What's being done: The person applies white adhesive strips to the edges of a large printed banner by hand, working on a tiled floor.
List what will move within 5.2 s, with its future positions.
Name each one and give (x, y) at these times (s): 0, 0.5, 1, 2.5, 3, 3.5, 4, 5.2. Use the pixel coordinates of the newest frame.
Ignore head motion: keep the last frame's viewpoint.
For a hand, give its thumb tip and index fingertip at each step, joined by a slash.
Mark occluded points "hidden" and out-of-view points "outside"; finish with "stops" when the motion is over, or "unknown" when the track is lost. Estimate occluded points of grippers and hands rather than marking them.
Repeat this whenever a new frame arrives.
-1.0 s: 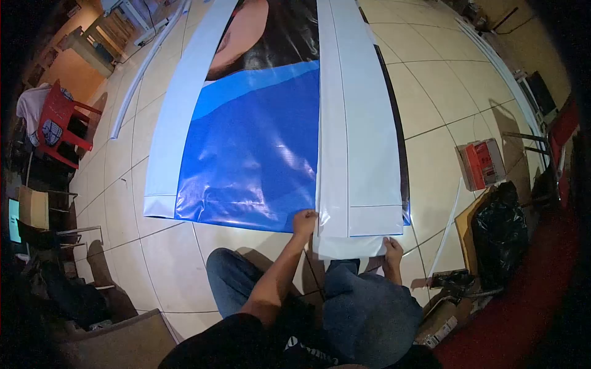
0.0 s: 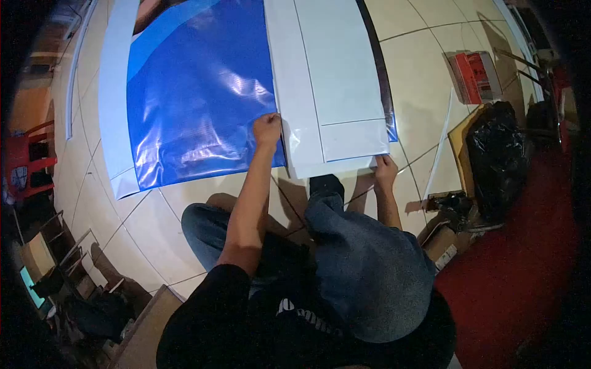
long white vinyl strip: (305, 74) (303, 69) (297, 44) (300, 31) (299, 31) (294, 19) outside outside
left hand: (277, 115)/(279, 116) (278, 105)/(280, 106) (279, 99)/(280, 98) (293, 100)/(290, 94) (294, 87)/(295, 88) (273, 33)/(277, 41) outside outside
right hand: (377, 153)/(375, 154) (377, 148)/(376, 146) (374, 149)/(374, 145) (395, 143)/(402, 138) (383, 140)/(386, 139) (375, 64)/(376, 66) (367, 11)/(371, 15) outside

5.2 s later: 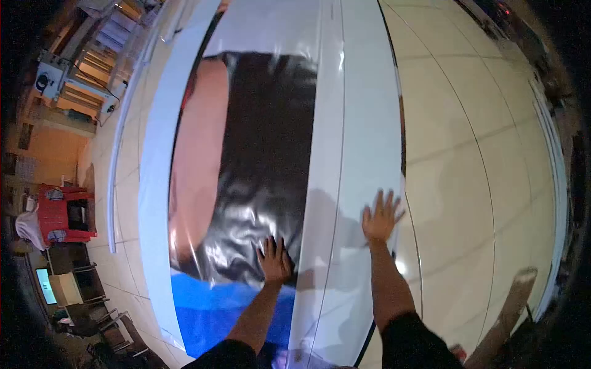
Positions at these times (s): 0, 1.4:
long white vinyl strip: (332, 157) (331, 96)
left hand: (285, 253)/(280, 238) (331, 71)/(323, 62)

